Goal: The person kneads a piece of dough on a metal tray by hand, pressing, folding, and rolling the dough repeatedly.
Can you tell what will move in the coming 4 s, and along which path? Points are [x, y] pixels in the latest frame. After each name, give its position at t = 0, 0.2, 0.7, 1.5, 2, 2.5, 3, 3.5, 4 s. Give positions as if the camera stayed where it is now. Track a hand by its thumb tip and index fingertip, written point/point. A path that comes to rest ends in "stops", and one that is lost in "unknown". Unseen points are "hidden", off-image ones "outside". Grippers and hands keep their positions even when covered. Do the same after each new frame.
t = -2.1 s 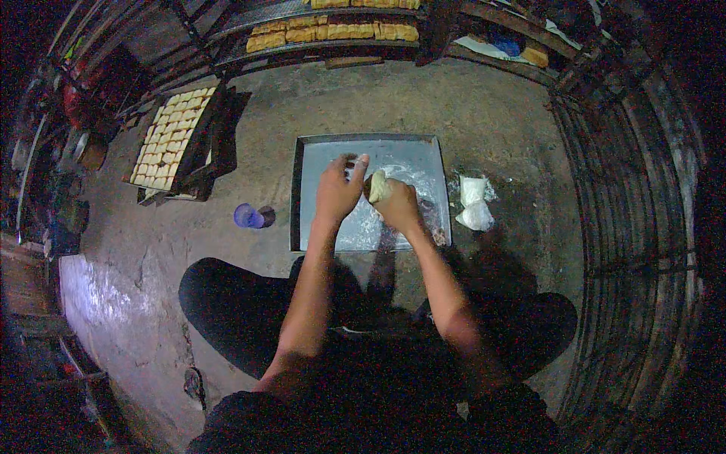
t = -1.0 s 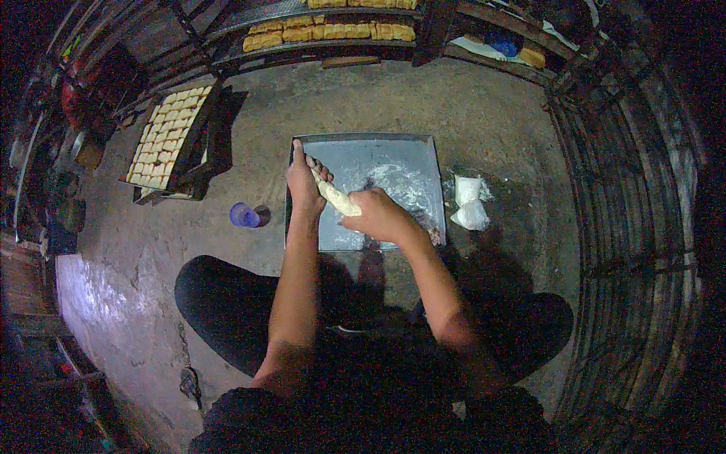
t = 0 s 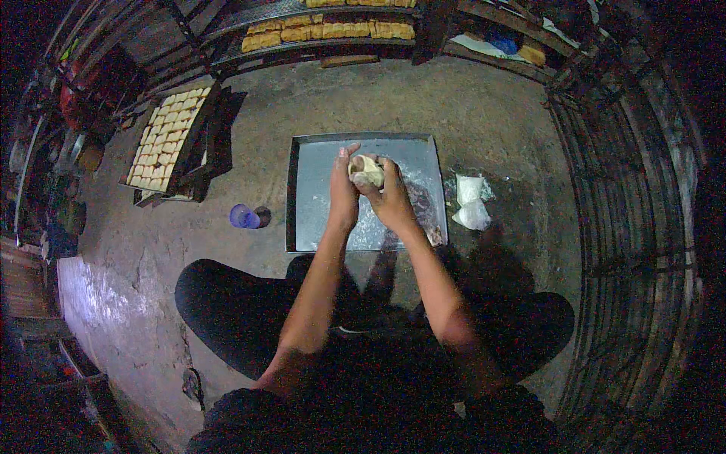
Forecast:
pale yellow dough lump: [368, 173] [360, 177] [387, 180] [363, 196] [361, 184] [385, 184] [343, 173] [402, 180] [383, 183]
left hand: [341, 151]/[358, 147] [338, 155]/[350, 154] [366, 160]/[371, 163] [332, 156]/[353, 178] [341, 151]/[376, 149] [364, 157]/[392, 175] [313, 156]/[347, 161] [386, 169]/[376, 156] [363, 162]/[374, 186]
right hand: [362, 179]/[375, 158] [363, 173]/[362, 159] [402, 153]/[391, 178] [372, 166]/[372, 185] [353, 177]/[376, 134] [402, 159]/[424, 126] [358, 177]/[362, 157] [417, 156]/[406, 180] [396, 155]/[399, 148]

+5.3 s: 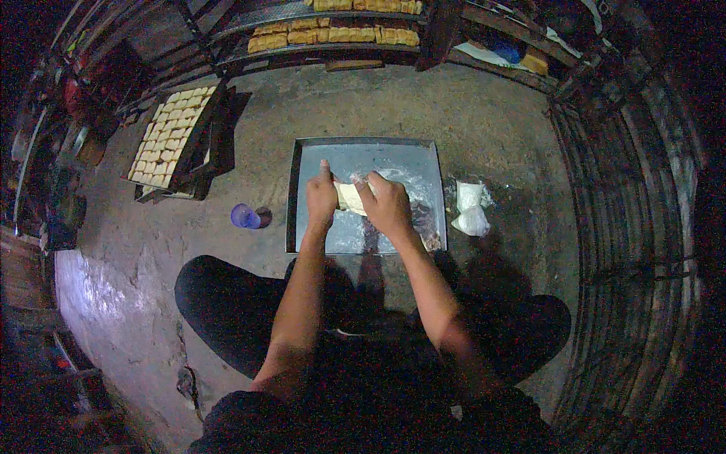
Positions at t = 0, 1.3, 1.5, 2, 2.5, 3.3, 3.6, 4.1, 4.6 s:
pale yellow dough lump: [351, 197] [378, 192] [393, 185] [380, 182] [362, 186] [375, 204] [352, 189] [408, 191] [375, 204]
left hand: [324, 162]/[341, 185] [343, 158]/[368, 166] [354, 157]/[381, 171] [369, 162]/[373, 180] [333, 155]/[353, 180] [367, 168]/[365, 194] [320, 153]/[337, 180] [379, 166]/[382, 170] [340, 160]/[388, 157]
right hand: [357, 180]/[369, 189] [401, 160]/[378, 182] [413, 152]/[398, 177] [390, 160]/[385, 177] [395, 156]/[371, 159] [375, 180]/[380, 186] [392, 166]/[389, 159] [444, 153]/[421, 171] [397, 157]/[382, 154]

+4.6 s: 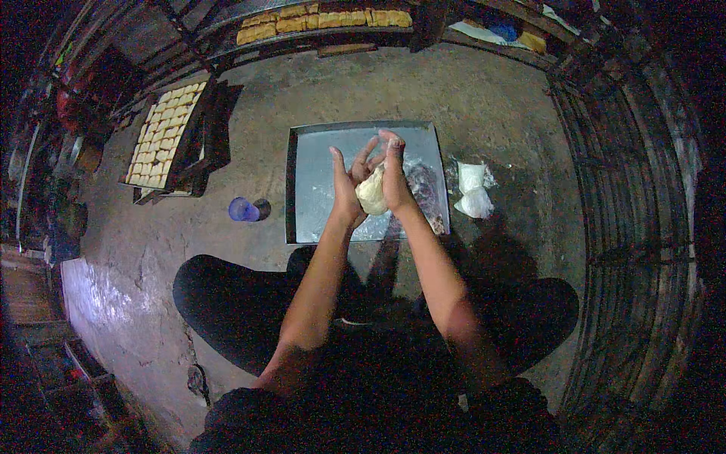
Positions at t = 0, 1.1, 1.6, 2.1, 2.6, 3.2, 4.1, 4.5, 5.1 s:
pale yellow dough lump: [372, 191] [380, 180] [363, 177] [390, 176] [368, 177] [386, 182] [393, 177] [379, 162] [384, 178]
left hand: [333, 148]/[383, 142] [334, 152]/[369, 162] [326, 146]/[344, 174] [361, 152]/[373, 177] [344, 151]/[355, 175] [371, 149]/[374, 174] [384, 159]/[384, 159] [378, 160]/[375, 164] [374, 150]/[378, 167]
right hand: [393, 142]/[377, 139] [396, 141]/[394, 164] [398, 134]/[384, 142] [401, 140]/[401, 160] [388, 139]/[386, 142] [388, 154]/[390, 163] [398, 144]/[400, 165] [413, 134]/[402, 139] [385, 149]/[388, 161]

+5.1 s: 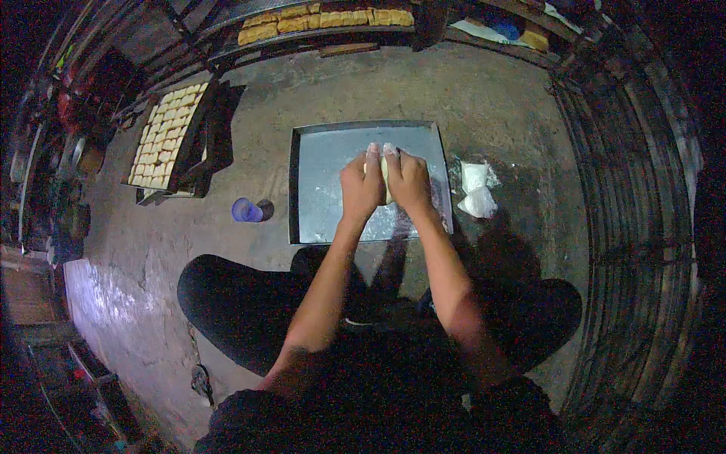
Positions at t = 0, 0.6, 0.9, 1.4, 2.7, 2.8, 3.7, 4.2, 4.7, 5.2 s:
pale yellow dough lump: [385, 177] [372, 171] [376, 173] [401, 181] [362, 161] [354, 162] [347, 165] [348, 182] [336, 182] [325, 180]
left hand: [374, 149]/[378, 166] [341, 139]/[351, 168] [357, 145]/[365, 166] [402, 163]/[387, 178] [327, 152]/[358, 151] [320, 144]/[361, 146] [304, 145]/[343, 146] [313, 135]/[340, 165] [301, 129]/[319, 150] [273, 125]/[293, 144]
right hand: [385, 148]/[388, 160] [387, 148]/[388, 153] [385, 146]/[385, 157] [411, 138]/[420, 155] [378, 144]/[370, 136] [370, 149]/[359, 145] [343, 178]/[355, 172] [331, 196]/[345, 190] [335, 200]/[354, 201] [333, 205]/[356, 204]

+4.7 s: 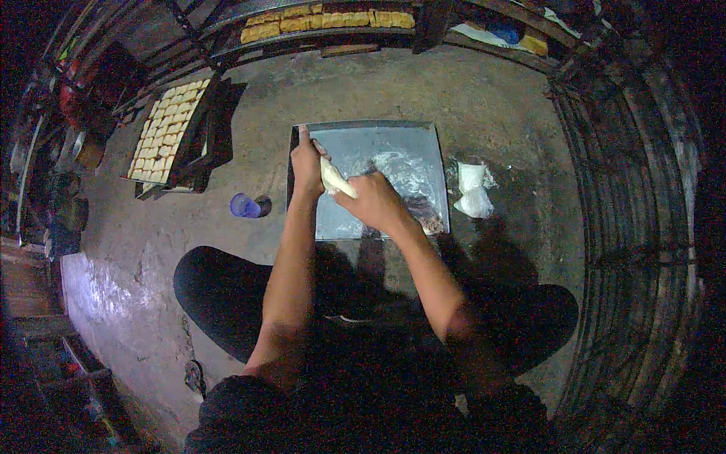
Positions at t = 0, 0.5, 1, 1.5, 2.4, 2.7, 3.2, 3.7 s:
pale yellow dough lump: [335, 178] [324, 176] [327, 175] [351, 182] [374, 158] [364, 168] [358, 178] [338, 176]
left hand: [302, 126]/[319, 147] [275, 122]/[293, 140] [277, 121]/[296, 139] [322, 118]/[378, 117] [342, 126]/[368, 154] [345, 132]/[353, 161] [334, 138]/[340, 169] [301, 134]/[317, 160]
right hand: [333, 195]/[351, 197] [331, 200]/[353, 200] [340, 202]/[361, 199] [354, 201]/[366, 153] [374, 158]/[384, 149] [371, 152]/[381, 144] [352, 165]/[363, 173] [345, 174]/[355, 178]

